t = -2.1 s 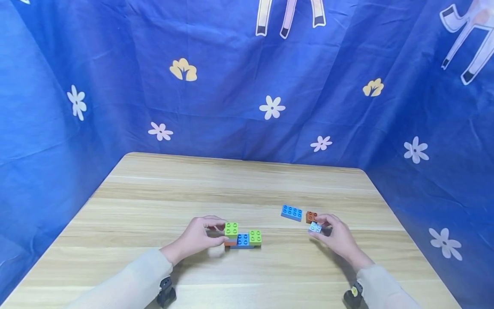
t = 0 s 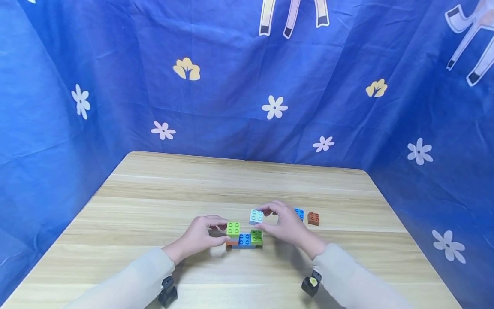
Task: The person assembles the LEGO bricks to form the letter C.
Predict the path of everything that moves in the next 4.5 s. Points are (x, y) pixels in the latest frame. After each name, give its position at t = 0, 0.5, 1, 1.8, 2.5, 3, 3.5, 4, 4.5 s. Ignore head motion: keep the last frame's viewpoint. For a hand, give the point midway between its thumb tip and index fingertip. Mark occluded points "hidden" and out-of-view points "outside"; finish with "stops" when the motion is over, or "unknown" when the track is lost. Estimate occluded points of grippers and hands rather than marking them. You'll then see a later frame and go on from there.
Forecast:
light blue square brick: (256, 217) (240, 223) (234, 225) (233, 226) (233, 225) (234, 227) (235, 228) (235, 228) (232, 225)
right hand: (243, 219) (225, 225) (220, 227) (220, 229) (220, 229) (222, 230) (251, 221) (275, 210) (278, 211)

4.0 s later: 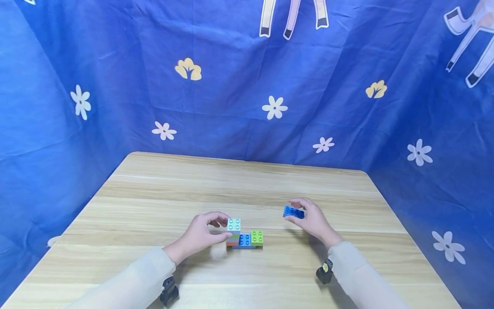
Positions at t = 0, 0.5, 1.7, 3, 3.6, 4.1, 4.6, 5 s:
long blue brick: (294, 213) (292, 211) (267, 200) (245, 216) stops
right hand: (275, 210) (277, 210) (251, 202) (226, 221) (227, 222) (227, 221) (240, 222) (260, 221)

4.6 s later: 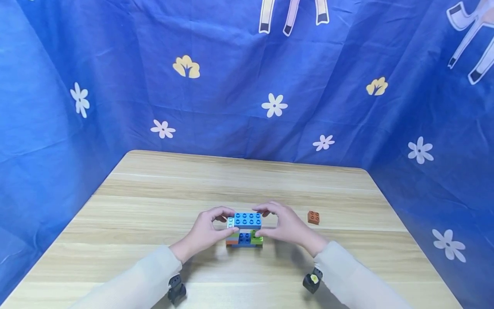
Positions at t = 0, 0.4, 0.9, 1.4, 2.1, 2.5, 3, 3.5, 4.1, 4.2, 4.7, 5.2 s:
brown-orange square brick: (313, 217) (313, 217) (313, 217) (313, 217) (309, 216) (292, 213) (268, 221) (262, 224) stops
right hand: (241, 222) (261, 221) (284, 214) (297, 215) (294, 216) (276, 214) (252, 224) (243, 228) stops

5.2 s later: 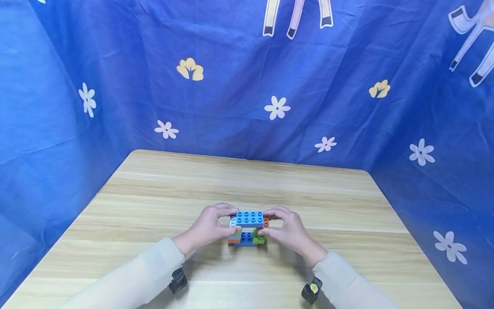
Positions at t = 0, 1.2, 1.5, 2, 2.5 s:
left hand: (226, 221) (226, 222) (228, 222) (224, 224) (219, 234)

